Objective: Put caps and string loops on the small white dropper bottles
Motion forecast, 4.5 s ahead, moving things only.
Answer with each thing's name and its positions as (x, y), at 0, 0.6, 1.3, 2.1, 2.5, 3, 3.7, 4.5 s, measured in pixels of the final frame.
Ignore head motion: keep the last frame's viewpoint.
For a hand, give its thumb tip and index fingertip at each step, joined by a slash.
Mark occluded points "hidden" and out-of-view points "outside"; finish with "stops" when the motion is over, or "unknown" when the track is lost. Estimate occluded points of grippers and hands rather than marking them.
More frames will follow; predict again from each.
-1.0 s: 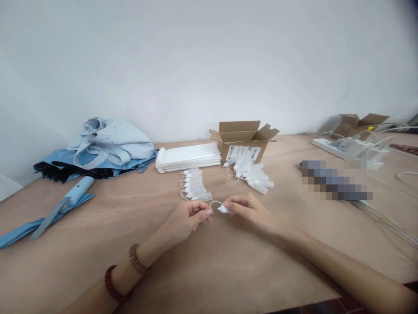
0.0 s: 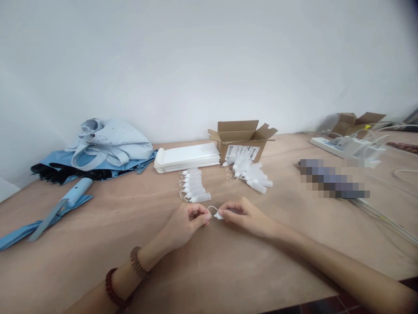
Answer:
small white dropper bottle: (221, 215) (218, 217) (219, 216) (219, 218) (217, 216) (206, 205) (207, 203) (209, 202)
small white dropper bottle: hidden hidden hidden hidden hidden (240, 173) (235, 176) (222, 202)
left hand: (210, 215)/(210, 221) (211, 217)/(210, 223) (209, 215)/(207, 222) (211, 218)/(207, 227) (210, 210)/(210, 222) (194, 207)/(192, 214) (196, 198)/(188, 211) (203, 202)/(207, 211)
right hand: (220, 212)/(219, 224) (219, 214)/(215, 224) (218, 211)/(219, 225) (217, 216)/(215, 225) (216, 211)/(225, 228) (245, 175)/(236, 171) (240, 176)/(233, 173) (227, 194)/(223, 205)

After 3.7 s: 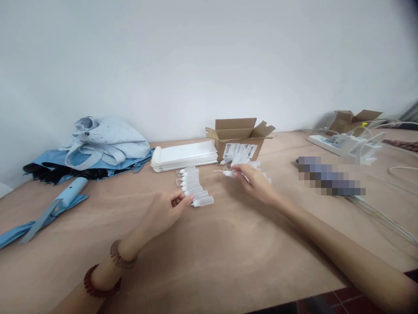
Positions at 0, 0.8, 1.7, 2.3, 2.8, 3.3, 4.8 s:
small white dropper bottle: (232, 174) (219, 200) (216, 204) (215, 209) (217, 204) (212, 198) (197, 184)
left hand: (193, 196)/(185, 209) (200, 200)/(204, 210) (202, 203)/(205, 210) (206, 210)/(205, 221) (204, 204)/(203, 213) (200, 201)/(200, 209) (181, 186)/(181, 184)
right hand: (237, 174)/(231, 171) (224, 192)/(220, 204) (221, 199)/(216, 205) (219, 207)/(215, 210) (222, 199)/(217, 204) (221, 197)/(221, 199) (245, 189)/(249, 184)

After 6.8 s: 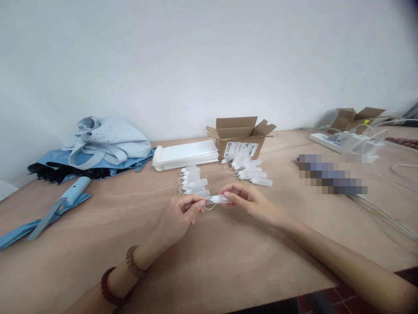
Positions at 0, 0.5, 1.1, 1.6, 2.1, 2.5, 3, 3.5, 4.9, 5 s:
small white dropper bottle: (220, 200) (220, 205) (219, 210) (221, 194) (217, 206) (217, 204) (211, 199) (199, 189) stops
left hand: (203, 203)/(207, 207) (205, 208)/(207, 217) (209, 213)/(211, 222) (201, 196)/(204, 208) (207, 207)/(206, 217) (206, 203)/(208, 216) (198, 195)/(196, 206) (188, 187)/(183, 198) (201, 209)/(199, 201) (200, 208)/(197, 201)
right hand: (225, 195)/(220, 198) (223, 201)/(221, 205) (223, 206)/(219, 208) (226, 193)/(221, 194) (221, 202)/(217, 204) (221, 202)/(216, 204) (221, 199)/(216, 199) (245, 174)/(243, 172) (246, 178)/(247, 174) (247, 178)/(248, 174)

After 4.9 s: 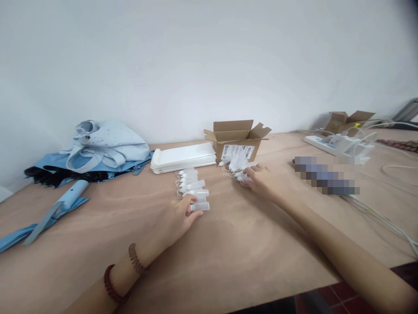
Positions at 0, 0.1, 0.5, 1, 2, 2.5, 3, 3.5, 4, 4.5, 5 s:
small white dropper bottle: (246, 178) (245, 179) (243, 179) (221, 196) (218, 202) (218, 202) (217, 204) (218, 206) (217, 206) (216, 204) (215, 204)
left hand: (199, 211)/(197, 203) (198, 210)/(196, 203) (199, 210)/(196, 207) (205, 207)/(205, 203) (202, 201)/(202, 206) (203, 202)/(203, 207) (202, 203)/(202, 211) (204, 206)/(203, 215) (205, 205)/(204, 215) (204, 205)/(204, 210) (203, 202)/(203, 209)
right hand: (244, 180)/(244, 176) (244, 180)/(245, 176) (244, 173)/(241, 173) (225, 189)/(224, 196) (222, 194)/(219, 203) (221, 195)/(217, 202) (220, 197)/(217, 203) (220, 198)/(216, 203) (219, 199)/(216, 205) (219, 197)/(216, 204) (217, 199)/(215, 201)

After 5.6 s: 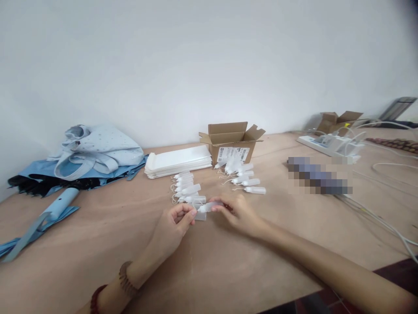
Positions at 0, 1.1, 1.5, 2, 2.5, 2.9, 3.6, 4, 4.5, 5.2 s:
small white dropper bottle: (208, 208) (192, 207) (192, 207) (192, 207) (192, 207) hidden hidden hidden hidden hidden
small white dropper bottle: hidden hidden (239, 184) (234, 191) (228, 200) (222, 208) (224, 207) (219, 209) (214, 213) (212, 213)
left hand: (197, 210)/(195, 219) (168, 189)/(171, 187) (175, 193)/(180, 191) (181, 196)/(185, 194) (188, 199)/(190, 194) (202, 209)/(204, 210) (195, 206)/(199, 204) (200, 207)/(203, 210) (201, 207)/(205, 211) (199, 208)/(202, 216)
right hand: (213, 207)/(209, 208) (228, 186)/(226, 188) (230, 182)/(224, 182) (235, 183)/(233, 185) (217, 187)/(220, 200) (208, 207)/(213, 220) (210, 208)/(210, 213) (209, 206)/(208, 213) (209, 211)/(205, 203) (208, 213)/(203, 204)

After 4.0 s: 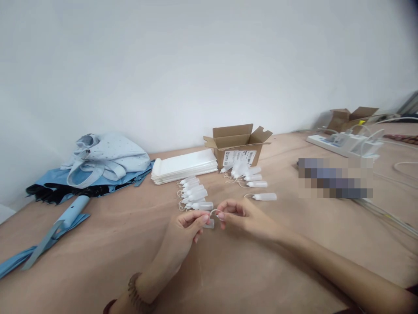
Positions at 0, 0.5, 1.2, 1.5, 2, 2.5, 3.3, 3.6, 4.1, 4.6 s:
small white dropper bottle: (227, 216) (222, 220) (220, 221) (221, 222) (220, 222) (220, 221) (220, 222) (220, 222) (222, 228) (222, 228)
left hand: (207, 215)/(210, 217) (208, 215)/(213, 218) (207, 216)/(210, 224) (207, 217)/(209, 223) (207, 218)/(211, 222) (208, 216)/(211, 222) (207, 216)/(209, 223) (208, 216)/(210, 225) (214, 224)/(217, 232) (213, 226)/(214, 233)
right hand: (216, 214)/(216, 220) (217, 220)/(212, 210) (216, 221)/(210, 211) (216, 222)/(211, 213) (216, 221)/(212, 213) (216, 221)/(211, 213) (217, 220)/(211, 212) (216, 220)/(211, 214) (218, 226)/(213, 212) (219, 226)/(213, 212)

